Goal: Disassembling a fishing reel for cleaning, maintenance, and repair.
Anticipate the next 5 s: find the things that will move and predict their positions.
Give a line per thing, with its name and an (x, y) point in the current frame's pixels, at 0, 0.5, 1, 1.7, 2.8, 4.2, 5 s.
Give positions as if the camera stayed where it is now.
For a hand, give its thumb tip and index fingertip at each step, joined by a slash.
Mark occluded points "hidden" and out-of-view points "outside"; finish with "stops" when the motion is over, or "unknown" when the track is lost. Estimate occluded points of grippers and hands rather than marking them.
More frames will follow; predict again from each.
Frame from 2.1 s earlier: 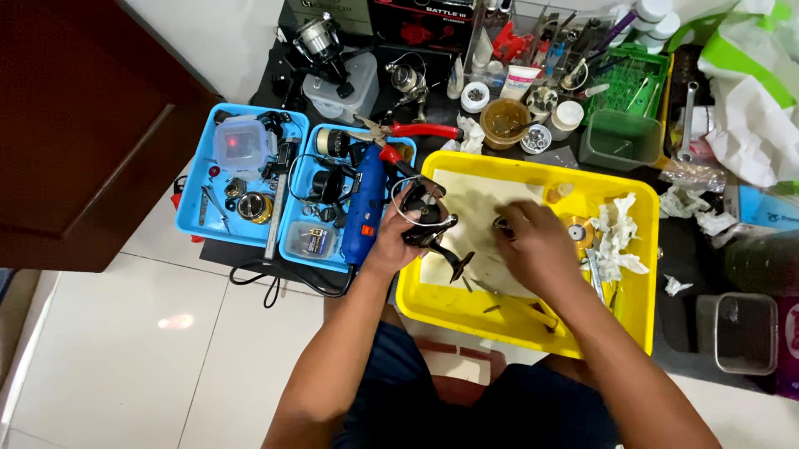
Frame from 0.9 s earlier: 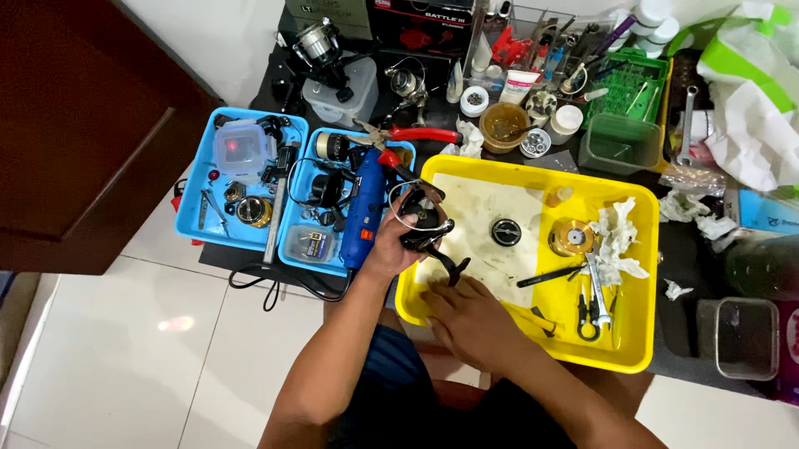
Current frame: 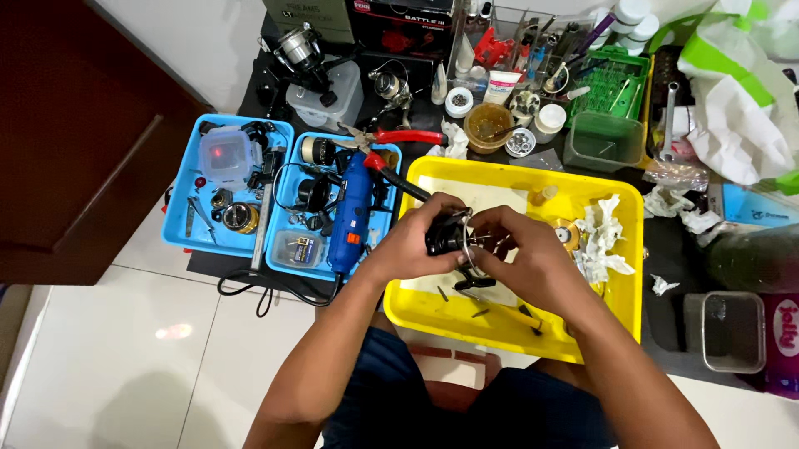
black fishing reel body: (442, 237) (425, 232) (387, 228) (412, 226) (400, 222) (413, 241) (417, 242)
black reel rotor with wire bail: (457, 232) (438, 229) (385, 204) (423, 219) (408, 212) (411, 221) (413, 224)
yellow-handled screwdriver: (517, 314) (517, 314) (517, 314) (517, 314) (517, 314) (499, 306) (564, 312)
left hand: (463, 259)/(467, 207) (444, 249)/(442, 203) (381, 206)/(393, 182) (437, 238)/(432, 192) (420, 225)/(417, 191) (392, 208)/(424, 202) (395, 211)/(428, 206)
right hand: (473, 256)/(474, 228) (493, 235)/(489, 215) (442, 242)/(443, 231) (479, 220)/(461, 193) (487, 222)/(484, 211) (504, 315)/(507, 301) (583, 296)/(595, 285)

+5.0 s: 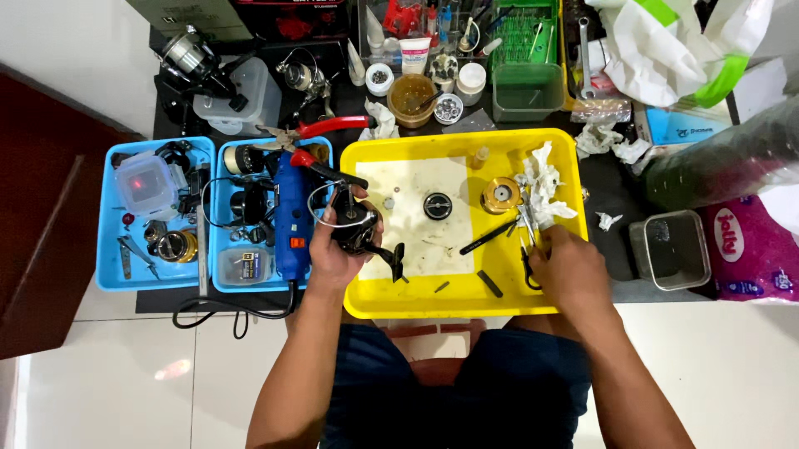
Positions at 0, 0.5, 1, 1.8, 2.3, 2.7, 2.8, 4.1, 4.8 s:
black fishing reel body: (358, 234) (366, 236) (363, 237) (357, 236) (367, 234) (390, 242) (386, 249) (392, 284) (403, 252)
black reel rotor with wire bail: (351, 217) (359, 220) (357, 221) (347, 221) (359, 217) (382, 227) (380, 233) (401, 265) (394, 234)
yellow-handled screwdriver: (513, 273) (551, 269) (551, 269) (551, 269) (551, 269) (551, 269) (551, 269) (551, 269) hidden
silver wrench: (528, 228) (528, 228) (528, 228) (528, 228) (526, 215) (571, 203) (590, 203) (429, 262) (540, 219)
small metal rotor nut: hidden hidden hidden hidden (361, 217) (383, 226) (383, 234) (411, 267) (398, 237)
left hand: (327, 208)/(363, 195) (340, 214)/(368, 201) (336, 216)/(366, 200) (320, 207)/(360, 197) (357, 237)/(364, 197) (380, 249)/(380, 181) (370, 245)/(388, 187) (416, 223)/(433, 232) (391, 248)/(400, 206)
right hand: (534, 250)/(545, 237) (608, 181)/(609, 182) (575, 213)/(573, 207) (570, 212)/(568, 204) (532, 233)/(547, 233) (575, 221)/(575, 210) (586, 205)/(598, 208) (444, 253)/(449, 261) (548, 231)/(556, 223)

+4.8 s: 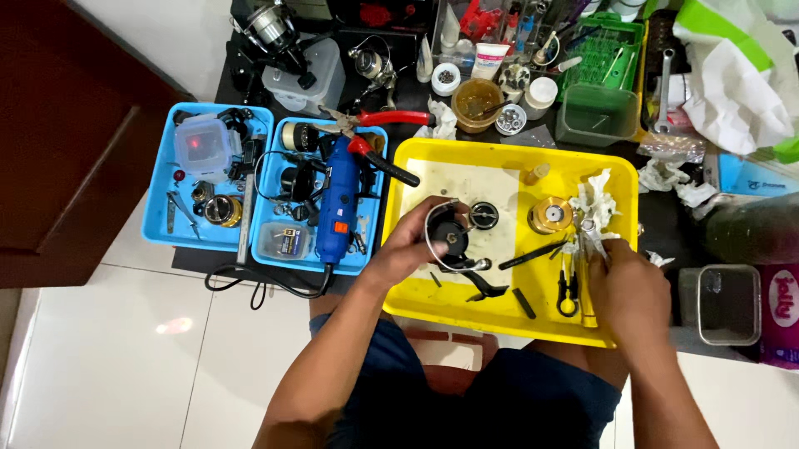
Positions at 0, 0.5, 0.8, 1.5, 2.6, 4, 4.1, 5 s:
black fishing reel body: (454, 253) (447, 250) (448, 257) (443, 249) (439, 244) (404, 248) (414, 248) (387, 225)
black reel rotor with wire bail: (448, 233) (468, 246) (469, 254) (465, 245) (459, 239) (418, 231) (428, 233) (480, 187)
left hand: (445, 246)/(458, 207) (478, 276)/(482, 214) (479, 286)/(485, 219) (475, 274)/(479, 212) (471, 275)/(475, 209) (383, 189)/(428, 202) (401, 191)/(439, 202) (359, 190)/(393, 184)
right hand: (596, 258)/(605, 251) (530, 246)/(525, 241) (486, 255)/(488, 252) (495, 264)/(491, 243) (492, 255)/(482, 247) (480, 241)/(472, 204) (467, 283)/(463, 183) (465, 206)/(495, 143)

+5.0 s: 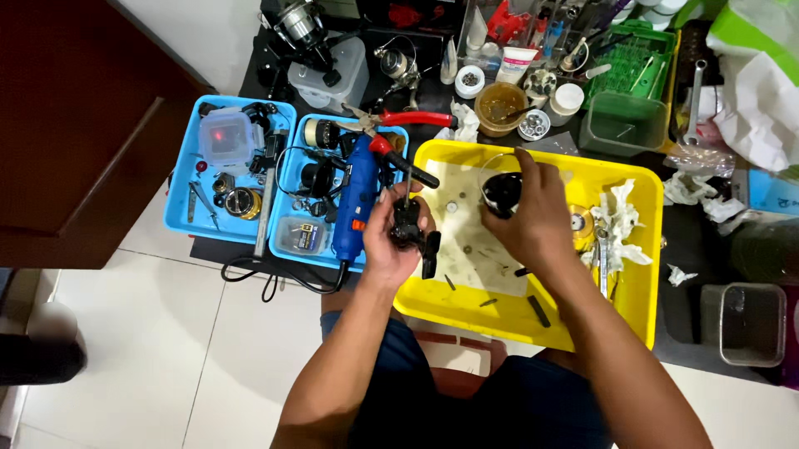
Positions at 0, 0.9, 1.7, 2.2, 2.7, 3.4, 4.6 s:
black fishing reel body: (407, 226) (465, 216) (480, 234) (444, 207) (419, 204) (411, 213) (411, 220)
yellow-handled screwdriver: hidden hidden hidden hidden (597, 294) (594, 276) (584, 270)
left hand: (381, 190)/(415, 186) (463, 227)/(457, 184) (484, 249)/(485, 215) (442, 208)/(441, 178) (399, 186)/(422, 175) (398, 195)/(427, 190) (399, 203)/(423, 193)
right hand: (486, 211)/(520, 149) (509, 228)/(507, 213) (526, 248)/(518, 232) (552, 229)/(547, 191) (649, 220)/(646, 208) (591, 285)/(608, 293) (567, 284)/(574, 279)

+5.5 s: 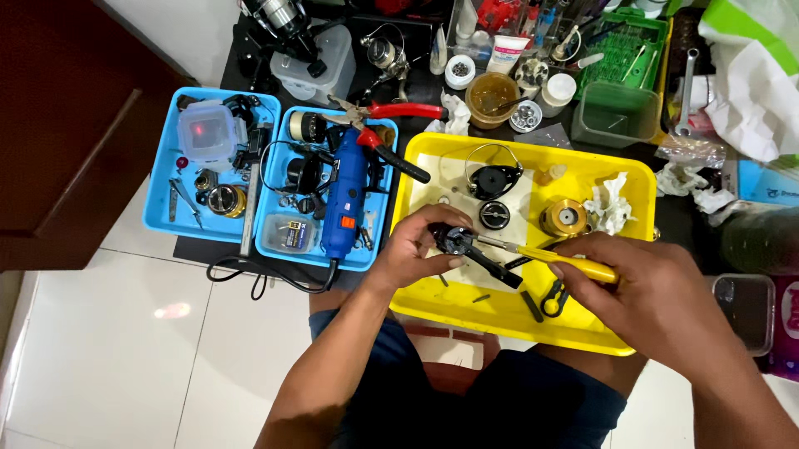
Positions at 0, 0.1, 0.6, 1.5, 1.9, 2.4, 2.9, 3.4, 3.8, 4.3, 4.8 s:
yellow-handled screwdriver: (549, 257) (547, 254) (550, 254) (540, 261) (531, 259) (532, 252) (535, 254) (534, 250) (546, 249) (553, 244) (500, 209)
left hand: (462, 260)/(461, 224) (463, 259)/(462, 224) (466, 260)/(465, 223) (479, 258)/(480, 232) (478, 259)/(479, 228) (473, 255)/(476, 228) (472, 256)/(478, 230) (470, 258)/(477, 228) (468, 255)/(475, 223) (468, 257)/(472, 221) (475, 262)/(463, 208)
right hand: (561, 272)/(558, 252) (557, 270)/(557, 251) (558, 266)/(560, 247) (553, 281)/(547, 261) (544, 315)/(544, 245) (541, 267)/(559, 264) (537, 260)/(547, 261) (538, 260)/(562, 252) (546, 261)/(553, 231) (555, 260)/(557, 232) (487, 236)/(490, 240)

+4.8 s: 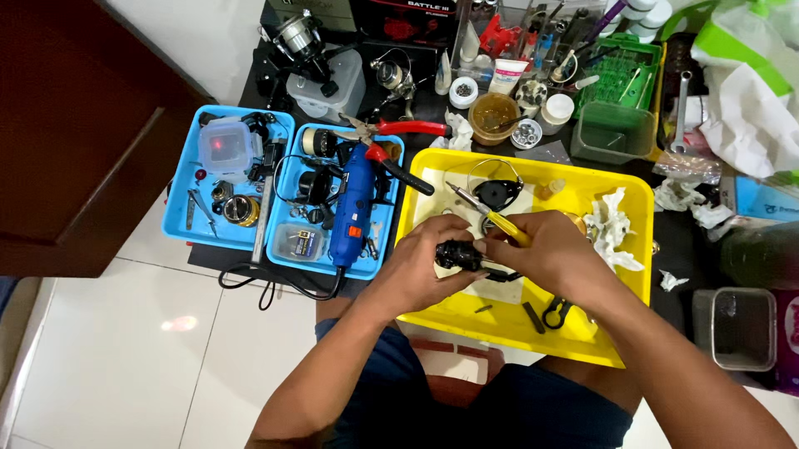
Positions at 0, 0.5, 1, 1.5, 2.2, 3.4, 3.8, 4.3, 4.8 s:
black fishing reel body: (457, 256) (450, 257) (390, 248) (382, 249) (439, 251) (443, 257) (445, 259) (445, 255) (445, 251)
yellow-handled screwdriver: (497, 221) (492, 222) (501, 204) (454, 225) (535, 285) (513, 282) (503, 285) (507, 280) (498, 275)
left hand: (474, 271)/(463, 220) (466, 274)/(455, 224) (377, 244)/(387, 218) (368, 245)/(378, 222) (459, 269)/(457, 233) (453, 259)/(457, 238) (459, 267)/(461, 242) (458, 268)/(463, 238) (458, 265)/(461, 236)
right hand: (486, 247)/(489, 251) (480, 246)/(477, 246) (492, 230)/(489, 225) (455, 238)/(462, 233) (541, 298)/(532, 287) (521, 290)/(519, 297) (531, 313)/(529, 296) (521, 292)/(543, 293) (553, 338)/(521, 285)

